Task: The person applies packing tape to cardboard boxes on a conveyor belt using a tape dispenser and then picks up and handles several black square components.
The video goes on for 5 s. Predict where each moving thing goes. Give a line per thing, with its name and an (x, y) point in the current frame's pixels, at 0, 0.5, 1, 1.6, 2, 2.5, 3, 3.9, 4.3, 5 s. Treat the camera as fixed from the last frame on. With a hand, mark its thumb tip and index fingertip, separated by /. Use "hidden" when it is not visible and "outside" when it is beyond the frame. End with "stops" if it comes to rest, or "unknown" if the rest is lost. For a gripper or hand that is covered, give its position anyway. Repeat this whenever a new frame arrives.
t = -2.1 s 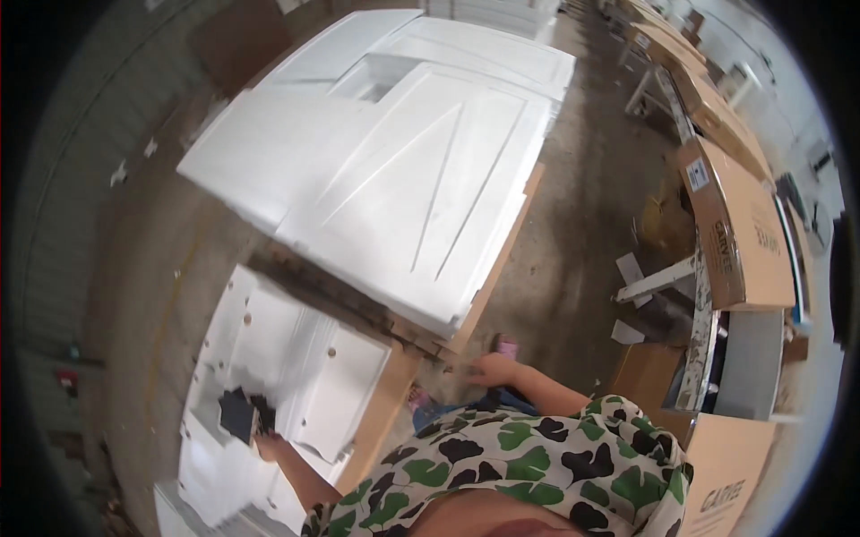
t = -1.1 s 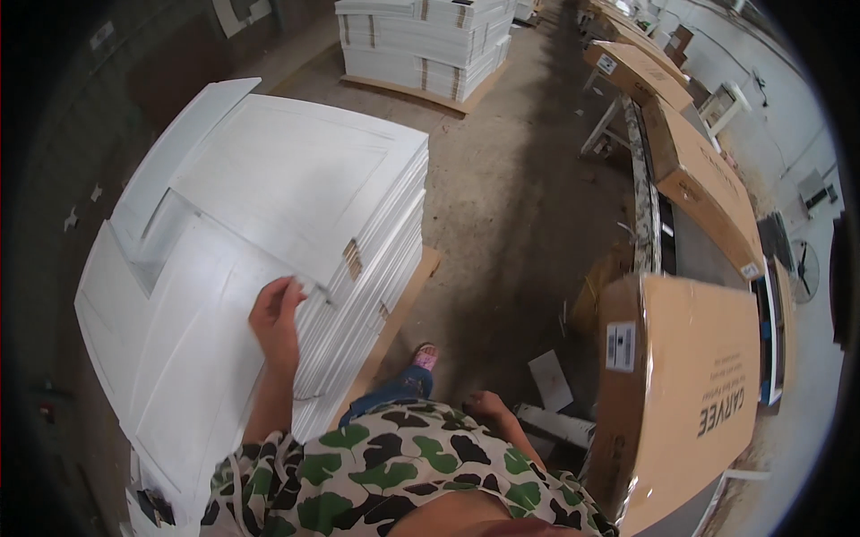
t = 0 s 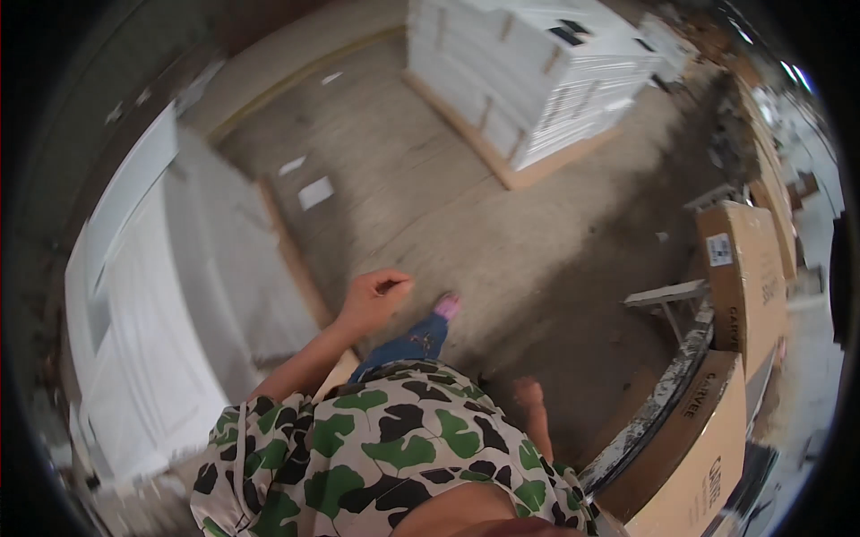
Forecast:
stack of black square panels: (566, 36) (566, 36) (571, 41) (580, 33) (607, 29) (647, 50) (660, 45) (708, 85) (720, 86) (697, 67)
left hand: (412, 285)/(412, 281) (575, 108)/(560, 88) (576, 63)/(559, 31) (578, 45)/(573, 24) (613, 39)/(602, 19) (647, 59)/(641, 41) (668, 54)/(653, 38) (702, 79)/(696, 81) (720, 85)/(717, 87) (697, 67)/(693, 67)
right hand: (511, 386)/(515, 387) (556, 345)/(554, 353) (626, 231)/(627, 238) (647, 213)/(647, 214) (657, 185)/(658, 190) (678, 195)/(678, 198) (688, 162)/(689, 167) (711, 87)/(707, 87) (723, 92)/(719, 93) (705, 77)/(705, 78)

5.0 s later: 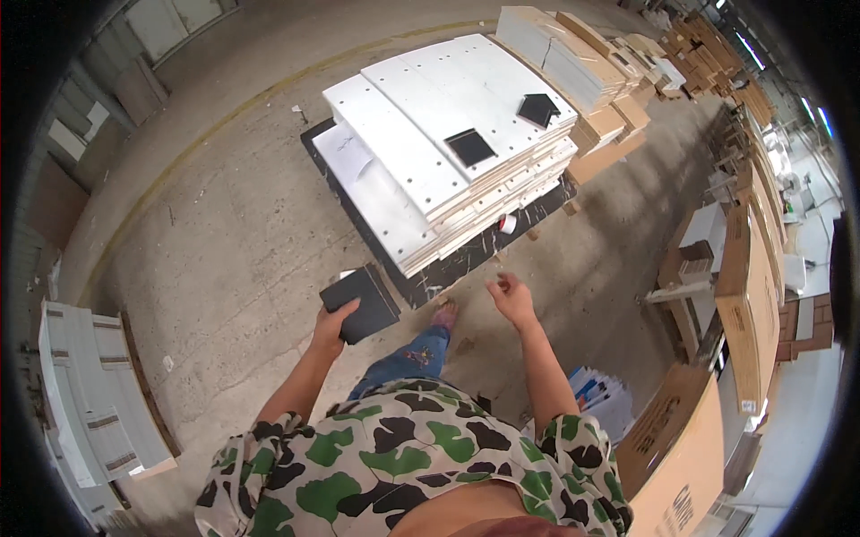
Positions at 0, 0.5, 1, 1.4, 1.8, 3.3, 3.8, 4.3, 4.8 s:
stack of black square panels: (360, 303) (445, 227) (494, 170) (527, 171) (538, 211) (672, 140) (660, 111) (685, 127) (678, 116)
black square panel: (470, 148) (468, 147) (526, 136) hidden hidden hidden hidden hidden hidden
black square panel: hidden hidden (620, 59) (620, 59) (620, 59) (620, 59) (620, 59) (615, 60) (668, 92)
left hand: (358, 303)/(355, 293) (443, 225)/(433, 219) (479, 168)/(482, 165) (523, 169)/(513, 168) (536, 207)/(523, 208) (672, 134)/(670, 138) (661, 111)/(659, 112) (689, 127)/(681, 127) (680, 114)/(672, 116)
right hand: (487, 285)/(499, 277) (454, 177)/(472, 148) (529, 182)/(513, 149) (525, 133)/(519, 104) (527, 121)/(534, 100) (679, 139)/(672, 139) (651, 91)/(648, 90) (610, 70)/(608, 61) (665, 104)/(658, 98)

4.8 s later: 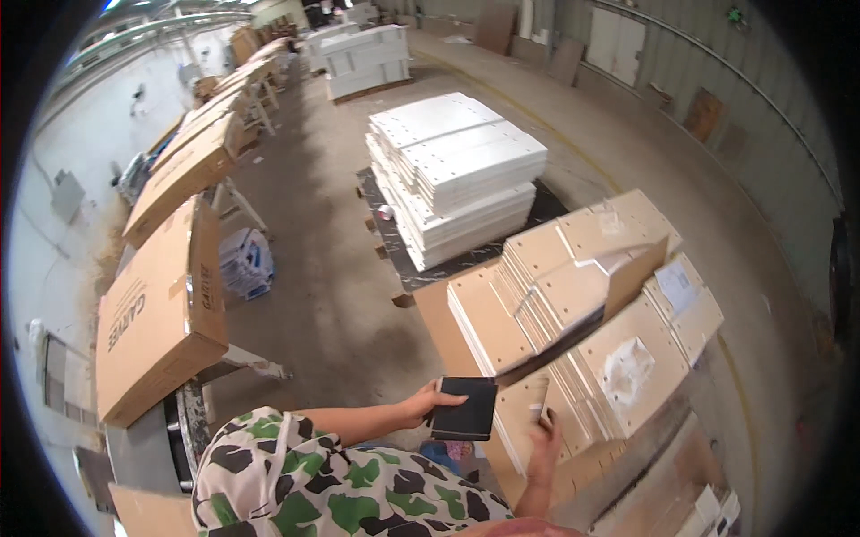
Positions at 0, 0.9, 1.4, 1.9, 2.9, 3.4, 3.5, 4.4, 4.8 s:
stack of black square panels: (464, 408) outside outside outside hidden outside outside outside outside
left hand: (461, 398)/(465, 388) outside outside outside unknown
right hand: (524, 428)/(542, 414) outside outside unknown

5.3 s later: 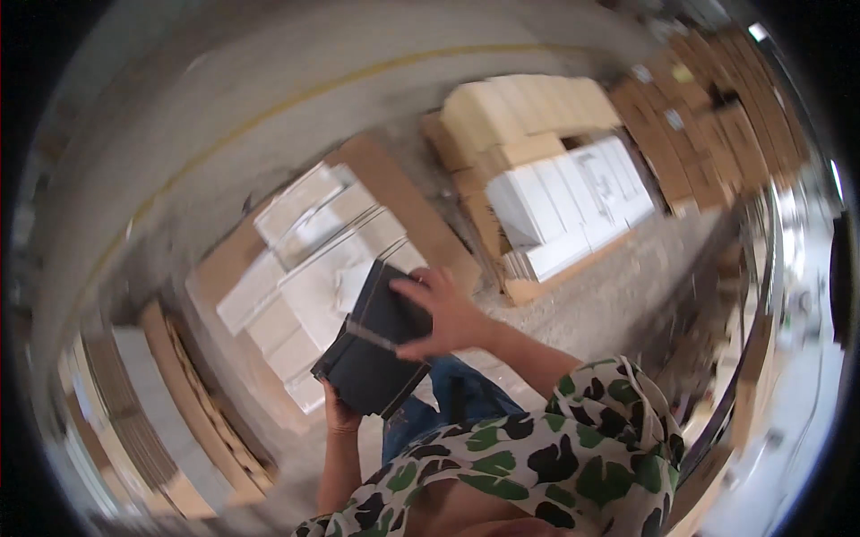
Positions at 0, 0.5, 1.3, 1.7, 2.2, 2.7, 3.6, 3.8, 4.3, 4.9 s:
stack of black square panels: (368, 368) (537, 419) (691, 388) (723, 347) (750, 312) (758, 273) hidden hidden hidden hidden
black square panel: hidden hidden (737, 198) (737, 198) (737, 198) (737, 198) (737, 198) (725, 197) (773, 221) (782, 235)
left hand: (323, 374)/(344, 354) (496, 384)/(515, 381) (690, 348)/(680, 361) (725, 320)/(714, 335) (759, 293)/(747, 288) (762, 264)/(757, 265) unknown
right hand: (405, 347)/(398, 282) (572, 439)/(571, 395) (713, 396)/(711, 379) (737, 359)/(736, 347) (754, 316)/(748, 307) (762, 273)/(756, 270) (741, 209)/(739, 211) (726, 200)/(723, 204) (771, 230)/(770, 229) (780, 242)/(780, 242)

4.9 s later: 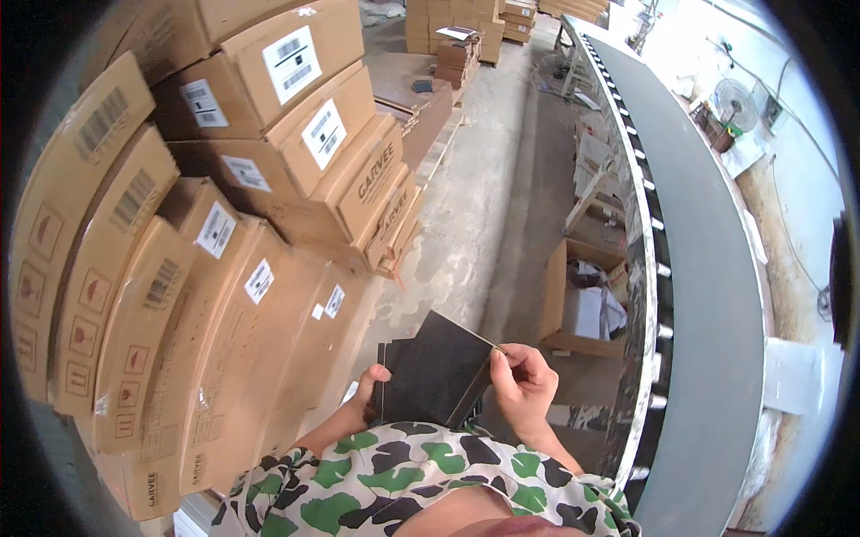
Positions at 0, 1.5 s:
right hand: (494, 355)/(499, 353) (503, 65)/(493, 69)

